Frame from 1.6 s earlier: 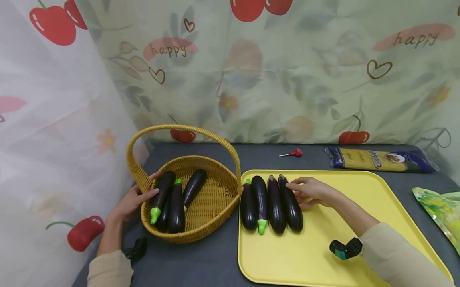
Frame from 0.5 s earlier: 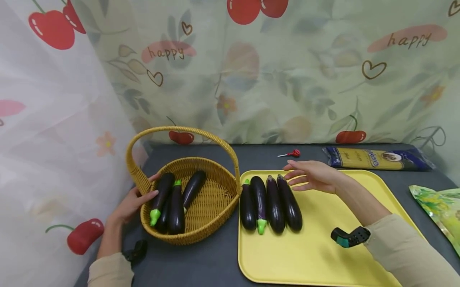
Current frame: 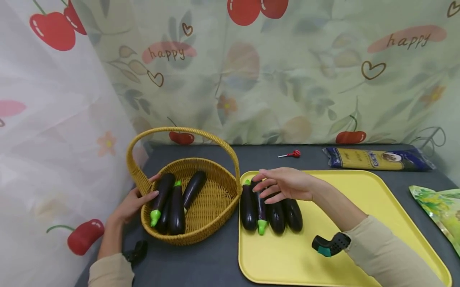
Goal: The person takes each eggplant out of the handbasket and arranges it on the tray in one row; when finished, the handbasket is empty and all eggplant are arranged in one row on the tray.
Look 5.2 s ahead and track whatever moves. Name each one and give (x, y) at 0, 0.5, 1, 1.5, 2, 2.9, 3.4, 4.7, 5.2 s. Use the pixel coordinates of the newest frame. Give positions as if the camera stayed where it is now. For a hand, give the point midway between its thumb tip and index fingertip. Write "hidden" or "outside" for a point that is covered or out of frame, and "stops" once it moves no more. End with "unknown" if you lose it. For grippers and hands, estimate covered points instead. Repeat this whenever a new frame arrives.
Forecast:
dark purple eggplant with small green stem: (177, 210) (177, 210) (177, 210) (177, 210) (177, 210) (178, 208) (192, 201) (253, 219) (283, 222)
right hand: (256, 176) (222, 187) (202, 187) (188, 193) (182, 200) (181, 197) (195, 189) (251, 205) (279, 208)

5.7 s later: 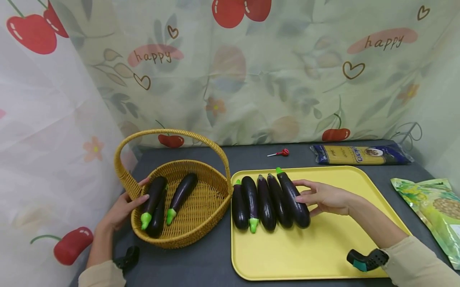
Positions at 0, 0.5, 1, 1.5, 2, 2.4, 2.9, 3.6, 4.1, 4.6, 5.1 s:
right hand: (291, 188) (294, 188) (291, 190) (290, 189) (292, 183) (295, 173) (264, 183) (213, 191) (198, 184) (194, 180) (184, 185)

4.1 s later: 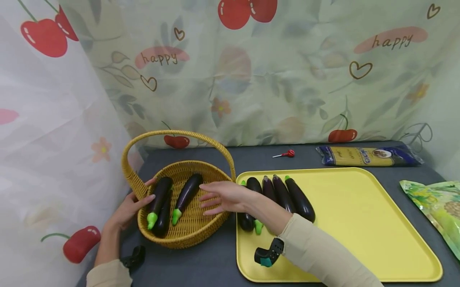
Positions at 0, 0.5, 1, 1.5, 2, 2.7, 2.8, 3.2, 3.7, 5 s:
dark purple eggplant with green cap: (188, 195) (188, 195) (188, 195) (178, 197) (176, 197) (177, 191) (178, 190) (182, 187) (200, 201) (307, 188)
right hand: (203, 185) (199, 181) (189, 185) (181, 190) (177, 195) (177, 190) (179, 188) (187, 184) (208, 195) (310, 186)

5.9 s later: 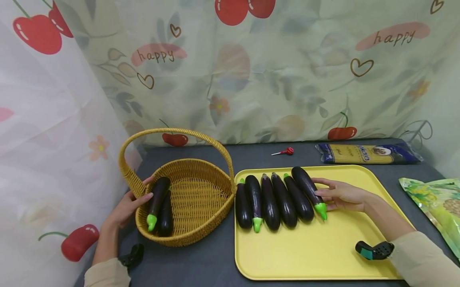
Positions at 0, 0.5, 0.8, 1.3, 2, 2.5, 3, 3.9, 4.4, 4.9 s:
right hand: (310, 184) (307, 186) (307, 187) (307, 185) (308, 167) (271, 179) (221, 191) (177, 186) (169, 188) (162, 188)

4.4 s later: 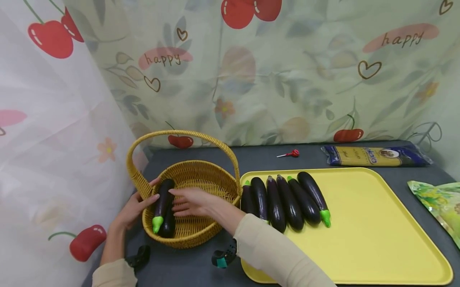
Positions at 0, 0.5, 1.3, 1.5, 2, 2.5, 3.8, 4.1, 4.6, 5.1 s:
dark purple eggplant with green cap: (163, 202) (162, 201) (163, 199) (168, 195) (180, 188) (197, 202) (294, 209) (316, 200) (332, 194) (329, 195)
right hand: (175, 189) (168, 189) (168, 190) (174, 185) (186, 179) (203, 189) (295, 197) (318, 188) (333, 183) (329, 185)

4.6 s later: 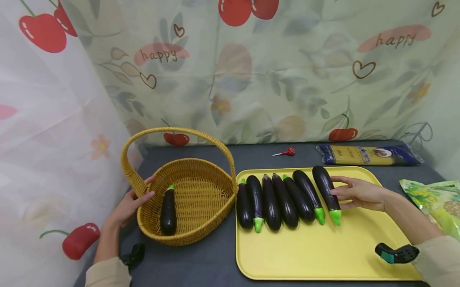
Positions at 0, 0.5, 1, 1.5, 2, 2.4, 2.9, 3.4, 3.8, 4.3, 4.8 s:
right hand: (327, 182) (324, 183) (322, 183) (322, 182) (322, 180) (323, 167) (282, 179) (237, 194) (210, 193) (194, 188) (189, 192)

